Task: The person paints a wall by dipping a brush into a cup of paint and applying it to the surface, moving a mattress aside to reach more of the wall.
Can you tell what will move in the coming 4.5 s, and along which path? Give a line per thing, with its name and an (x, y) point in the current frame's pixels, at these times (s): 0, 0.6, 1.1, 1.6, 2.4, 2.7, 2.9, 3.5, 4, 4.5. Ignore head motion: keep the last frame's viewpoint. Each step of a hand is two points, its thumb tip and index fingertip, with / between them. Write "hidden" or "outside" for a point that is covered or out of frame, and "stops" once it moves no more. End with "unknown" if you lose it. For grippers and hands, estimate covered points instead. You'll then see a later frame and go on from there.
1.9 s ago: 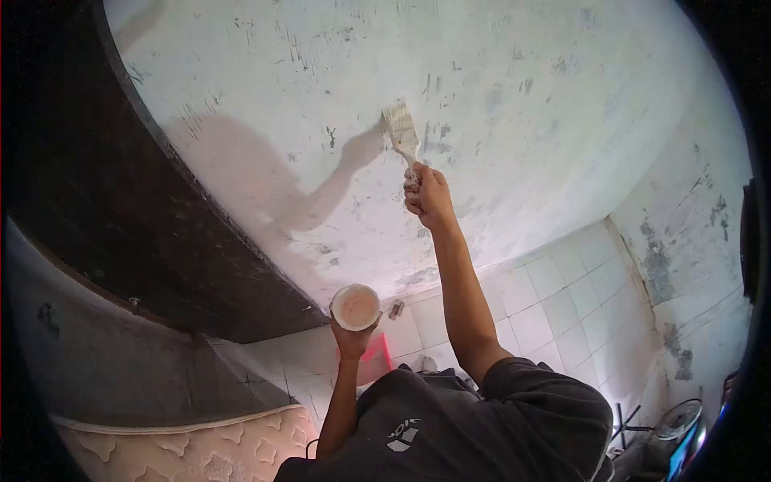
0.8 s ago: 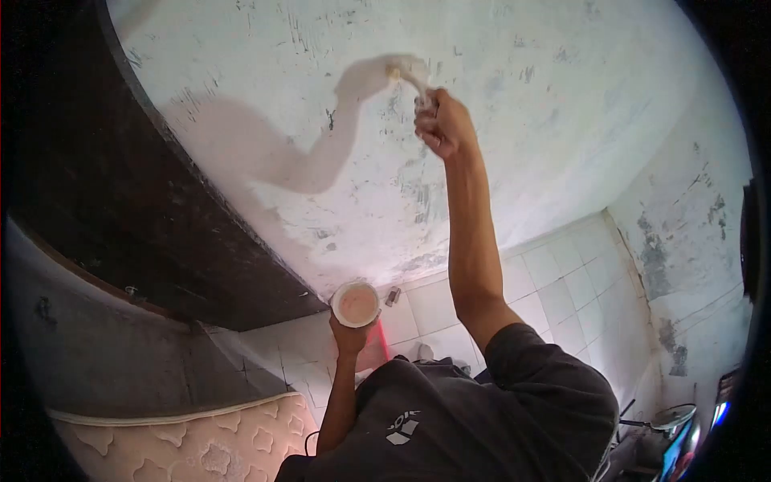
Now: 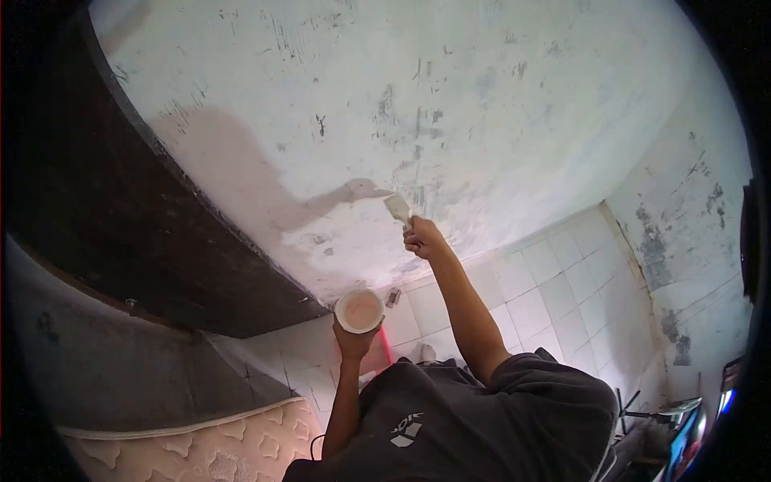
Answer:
white paintbrush: (401, 213) (403, 91) (388, 146) (395, 212) (382, 131) (386, 209) (392, 221) (395, 95) (391, 184) (430, 124)
right hand: (407, 215)/(410, 224) (416, 108)/(410, 121) (399, 162)/(396, 175) (400, 214)/(401, 225) (392, 149)/(390, 162) (390, 213)/(392, 221) (395, 220)/(396, 229) (402, 109)/(401, 125) (396, 194)/(397, 206) (438, 136)/(437, 147)

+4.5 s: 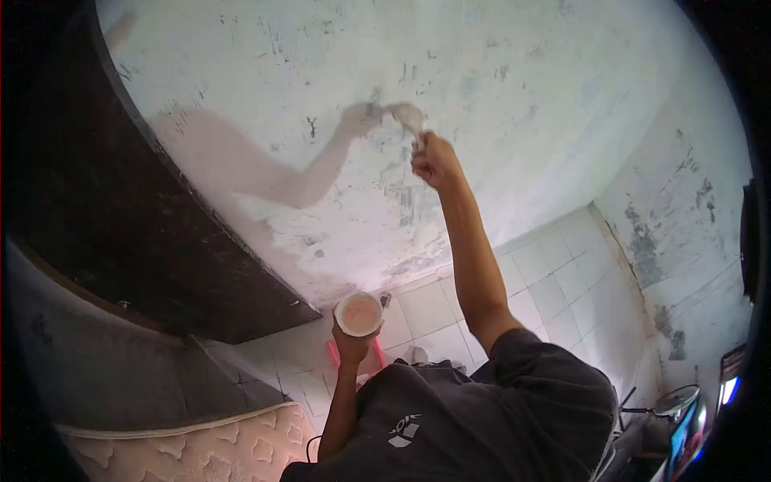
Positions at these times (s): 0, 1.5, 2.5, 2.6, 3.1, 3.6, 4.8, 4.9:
white paintbrush: (414, 124) (407, 235) (477, 224) (483, 221) (503, 205) stops
white cup of paint: (359, 315) (367, 293) (445, 254) (453, 249) (475, 235) stops
left hand: (380, 324)/(357, 308) (394, 321)/(362, 268) (469, 276)/(424, 237) (475, 274)/(429, 228) outside outside (394, 430)/(278, 254) (389, 414)/(269, 238)
right hand: (423, 135)/(421, 146) (400, 265)/(403, 264) (446, 285)/(456, 243) (451, 281)/(461, 240) (468, 265)/(477, 230) stops

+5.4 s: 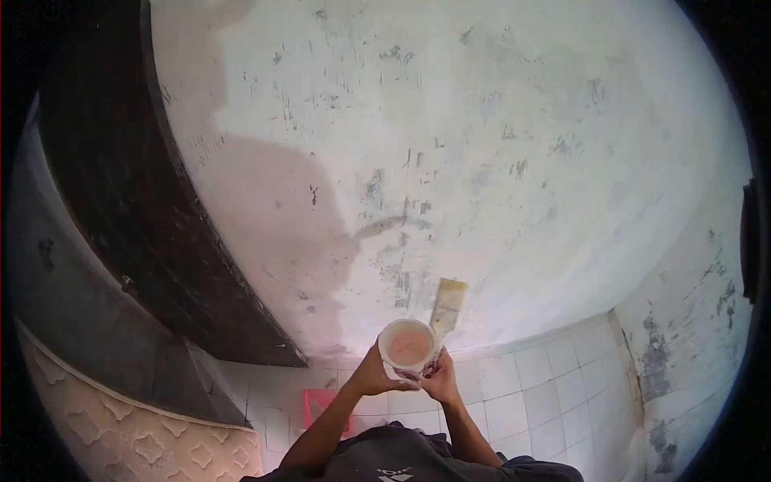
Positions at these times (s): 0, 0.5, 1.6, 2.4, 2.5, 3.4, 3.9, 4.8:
white paintbrush: (443, 321) (433, 256) (398, 189) (394, 145) (395, 179) (378, 71) (372, 11) (367, 54)
white cup of paint: (407, 346) (344, 345) (297, 349) (306, 349) (302, 346) (297, 353) (296, 353) (293, 358)
left hand: (413, 384)/(401, 329) (367, 368)/(348, 336) (314, 373)/(302, 342) (322, 373)/(312, 342) (319, 372)/(309, 341) (313, 376)/(302, 346) (312, 377)/(303, 348) (310, 382)/(301, 352)
right hand: (403, 373)/(422, 338) (426, 292)/(426, 285) (418, 216)/(419, 212) (408, 180)/(409, 181) (406, 209)/(407, 209) (411, 86)/(410, 77) (401, 35)/(404, 34) (402, 59)/(400, 51)

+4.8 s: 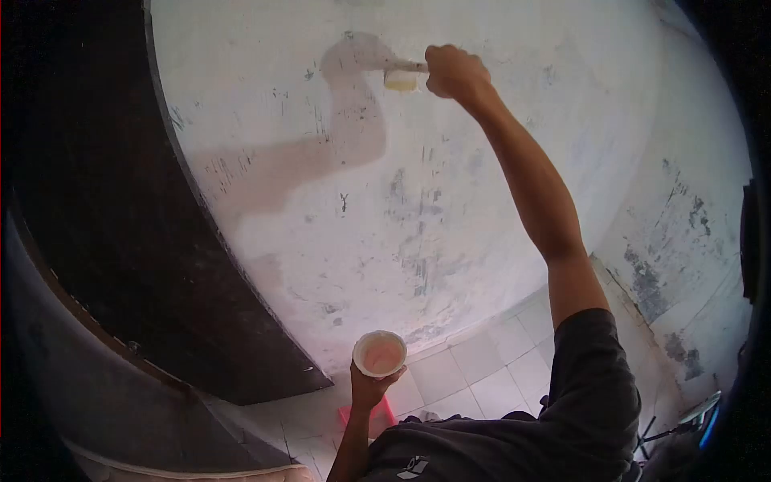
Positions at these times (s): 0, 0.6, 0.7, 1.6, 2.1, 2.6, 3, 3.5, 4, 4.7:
white paintbrush: (410, 69) (407, 104) (407, 162) (385, 348) (373, 364) (379, 365) (377, 374) (383, 362) stops
white cup of paint: (379, 354) (372, 355) (371, 355) (362, 362) (372, 371) (379, 374) (386, 383) (373, 371) stops
left hand: (404, 368)/(383, 346) (397, 368)/(373, 347) (395, 368)/(369, 344) (384, 370)/(354, 351) (391, 377)/(364, 355) (399, 381)/(373, 356) (404, 388)/(380, 359) (395, 379)/(370, 358) stops
right hand: (443, 73)/(434, 66) (431, 125)/(430, 127) (435, 174)/(435, 174) (408, 341)/(416, 341) (389, 364)/(394, 361) (395, 365)/(395, 362) (389, 375)/(388, 370) (401, 353)/(409, 353) (403, 358)/(414, 362) (411, 360)/(404, 357)

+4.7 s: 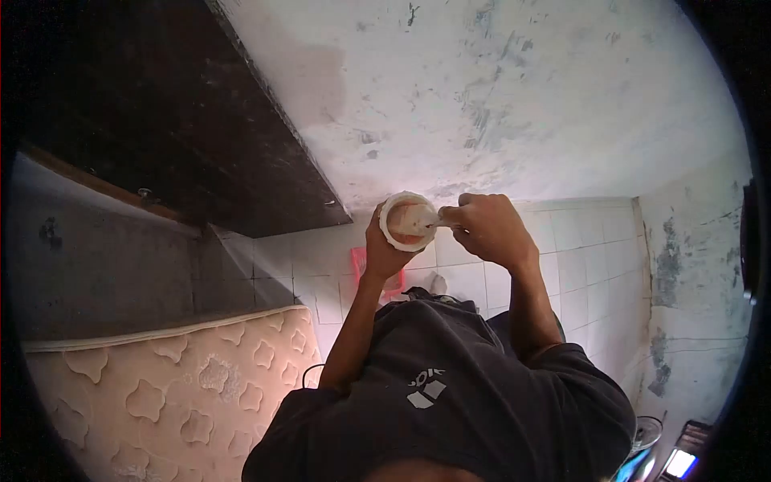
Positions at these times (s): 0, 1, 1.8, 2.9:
white paintbrush: (423, 221) (423, 218) (421, 213) (424, 190)
white cup of paint: (407, 222) (412, 217) (404, 214) (382, 196)
left hand: (430, 237)/(404, 201) (434, 232)/(410, 197) (430, 230)/(405, 197) (407, 212)/(383, 184)
right hand: (459, 225)/(451, 218) (455, 226)/(444, 215) (455, 227)/(451, 217) (463, 204)/(460, 222)

